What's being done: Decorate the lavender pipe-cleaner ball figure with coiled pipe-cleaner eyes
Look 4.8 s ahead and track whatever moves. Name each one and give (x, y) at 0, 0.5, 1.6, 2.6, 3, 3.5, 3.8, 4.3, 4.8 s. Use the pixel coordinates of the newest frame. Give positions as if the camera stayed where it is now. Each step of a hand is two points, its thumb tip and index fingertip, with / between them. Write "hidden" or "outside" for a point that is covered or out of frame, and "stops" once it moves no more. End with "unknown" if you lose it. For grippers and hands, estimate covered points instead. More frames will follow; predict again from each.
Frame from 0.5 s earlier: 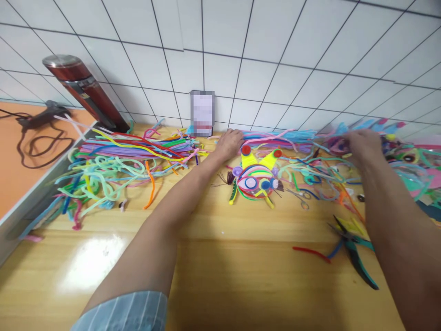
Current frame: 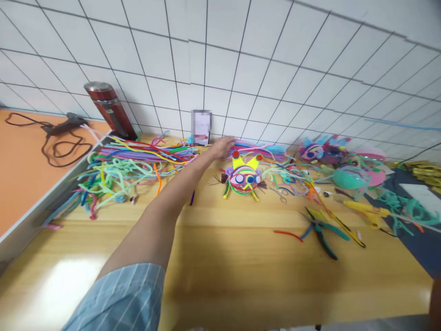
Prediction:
light blue pipe cleaner: hidden (401, 295) (266, 238) (279, 241) (281, 234) (278, 235) (272, 230) (274, 231) (274, 242)
left hand: (234, 142)/(237, 143) (265, 229)/(264, 200) (231, 246)/(222, 261) (229, 247)/(226, 255) (232, 237)/(231, 237) (226, 234)/(227, 235) (226, 235)/(226, 235) (228, 236)/(228, 239) (230, 232)/(227, 236)

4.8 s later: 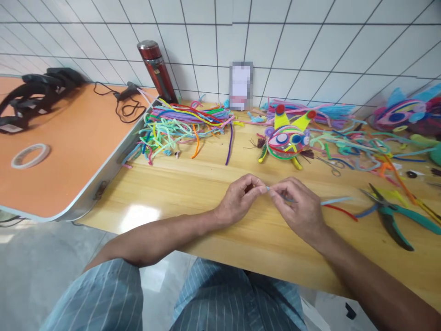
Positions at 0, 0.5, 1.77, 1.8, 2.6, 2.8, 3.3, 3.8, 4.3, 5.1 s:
light blue pipe cleaner: (322, 202) (327, 202) (324, 221) (322, 222) (326, 218) (309, 192) (321, 168) (309, 187) (269, 201) (310, 199)
left hand: (267, 187)/(262, 192) (261, 195)/(261, 198) (264, 187)/(260, 192) (264, 185)/(259, 190) (261, 188)/(257, 192) (261, 179)/(253, 184) (267, 184)/(258, 188) (266, 186)/(259, 190) (248, 160)/(244, 171) (302, 140)/(276, 150)
right hand: (272, 190)/(272, 195) (268, 194)/(269, 200) (265, 190)/(267, 197) (264, 190)/(266, 196) (268, 191)/(265, 192) (269, 191)/(271, 184) (273, 187)/(274, 195) (284, 185)/(282, 180) (250, 169)/(250, 176) (287, 149)/(287, 161)

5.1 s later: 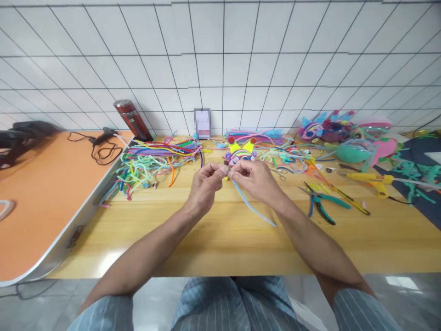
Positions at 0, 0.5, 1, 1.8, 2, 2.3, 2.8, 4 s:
light blue pipe cleaner: (248, 203) (260, 197) (251, 198) (252, 192) (242, 198) (250, 195) (237, 203) (252, 197)
left hand: (231, 167)/(224, 174) (237, 173)/(234, 175) (238, 169)/(232, 174) (237, 169)/(229, 173) (234, 162)/(229, 170) (235, 162)/(232, 168) (234, 163)/(230, 171) (237, 166)/(230, 172)
right hand: (230, 172)/(233, 179) (243, 175)/(243, 180) (238, 173)/(243, 180) (234, 173)/(240, 178) (231, 169)/(238, 175) (234, 170)/(243, 176) (228, 169)/(237, 176) (231, 171)/(240, 177)

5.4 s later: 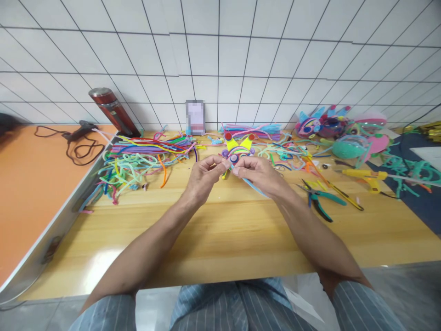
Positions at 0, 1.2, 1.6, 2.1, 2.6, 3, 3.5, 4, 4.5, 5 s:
light blue pipe cleaner: (249, 183) (245, 182) (253, 185) (238, 204) (245, 197) (250, 200) (237, 200) (253, 203) (242, 197) (243, 200)

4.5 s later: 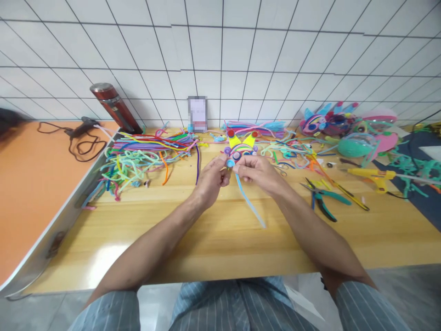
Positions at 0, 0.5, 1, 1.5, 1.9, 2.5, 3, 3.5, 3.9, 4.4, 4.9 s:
light blue pipe cleaner: (245, 196) (246, 198) (242, 205) (247, 192) (255, 192) (258, 189) (251, 193) (257, 190) (256, 194) (252, 189) (246, 188)
left hand: (232, 155)/(229, 165) (239, 164)/(230, 170) (235, 158)/(231, 167) (237, 161)/(230, 168) (231, 156)/(230, 165) (236, 167)/(232, 171) (233, 162)/(229, 168) (241, 162)/(232, 170) (239, 164)/(230, 170) (233, 156)/(228, 168) (235, 159)/(228, 165)

